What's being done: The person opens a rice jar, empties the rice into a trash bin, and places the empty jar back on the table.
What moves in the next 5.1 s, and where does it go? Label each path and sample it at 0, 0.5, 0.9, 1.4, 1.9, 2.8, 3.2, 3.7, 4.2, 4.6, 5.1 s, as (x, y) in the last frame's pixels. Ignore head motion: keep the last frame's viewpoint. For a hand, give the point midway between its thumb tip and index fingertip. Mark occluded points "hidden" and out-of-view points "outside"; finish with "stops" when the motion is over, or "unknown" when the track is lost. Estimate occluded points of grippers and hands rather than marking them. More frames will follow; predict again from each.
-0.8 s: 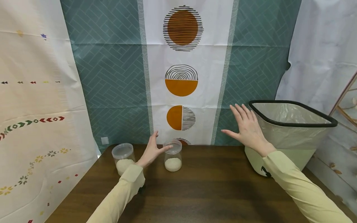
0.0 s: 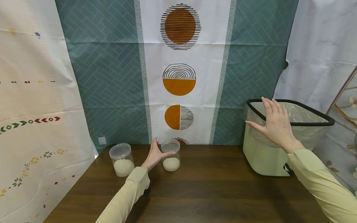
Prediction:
clear plastic rice jar: (171, 157) (171, 157) (171, 157) (171, 157) (172, 157) (174, 156) (175, 155) (178, 158) (180, 159) (181, 160) (182, 162)
clear round jar lid: (170, 146) (170, 146) (170, 146) (170, 146) (171, 145) (174, 144) (176, 144) (180, 146) (184, 146) (187, 148) (189, 150)
light green trash bin with black rim and liner: (282, 138) (282, 138) (282, 138) (282, 138) (281, 137) (281, 137) (278, 137) (274, 137) (268, 136) (263, 136) (255, 137)
right hand: (254, 111) (268, 112) (277, 112) (280, 116) (284, 126) (283, 126) (280, 126) (275, 126) (269, 126) (264, 126) (256, 127)

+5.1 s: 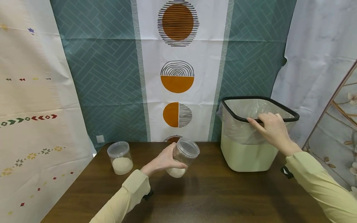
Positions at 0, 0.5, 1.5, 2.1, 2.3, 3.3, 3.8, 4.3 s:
clear plastic rice jar: (181, 160) (182, 162) (184, 164) stops
clear round jar lid: (188, 147) (190, 150) (193, 154) (195, 156) stops
light green trash bin with black rim and liner: (254, 134) (244, 133) (231, 133) (226, 133) (223, 133) (209, 133) (202, 133) (200, 133)
left hand: (182, 158) (184, 160) (185, 164) (187, 166) (187, 167) (185, 168) stops
right hand: (254, 124) (244, 124) (226, 121) (219, 121) (216, 121) (200, 120) (192, 121) (189, 122)

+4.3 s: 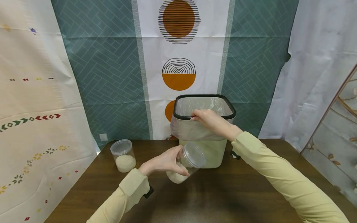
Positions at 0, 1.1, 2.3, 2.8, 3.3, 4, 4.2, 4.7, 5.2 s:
clear plastic rice jar: (185, 164) (192, 156) (195, 144) (197, 140) (198, 143) (199, 146) stops
clear round jar lid: (195, 155) (200, 147) (200, 131) (203, 127) (205, 130) (206, 134) (207, 135) (207, 137) (205, 133)
left hand: (186, 164) (192, 156) (195, 141) (197, 137) (198, 140) (199, 145) stops
right hand: (191, 120) (203, 118) (205, 129) (205, 128) (204, 130) (205, 134) (205, 135) (205, 136) (209, 133)

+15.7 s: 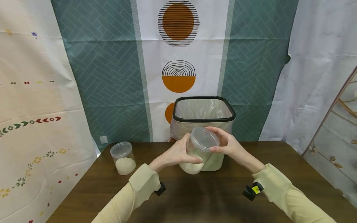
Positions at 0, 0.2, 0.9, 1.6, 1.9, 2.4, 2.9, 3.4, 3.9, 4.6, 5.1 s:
clear plastic rice jar: (197, 152) (198, 151) (197, 153) (189, 151) (185, 149) (180, 146) (179, 142) (175, 138) (172, 134) (167, 130) (166, 130)
clear round jar lid: (205, 138) (206, 138) (209, 134) (218, 135) (221, 139) (220, 150) (216, 164) (215, 173) (214, 179) (214, 182) (214, 183)
left hand: (197, 150) (198, 150) (197, 151) (187, 150) (185, 146) (180, 142) (180, 137) (176, 132) (172, 128) (166, 125) (165, 126)
right hand: (206, 138) (205, 138) (208, 133) (217, 135) (219, 139) (218, 150) (214, 163) (213, 171) (212, 177) (212, 181) (212, 183)

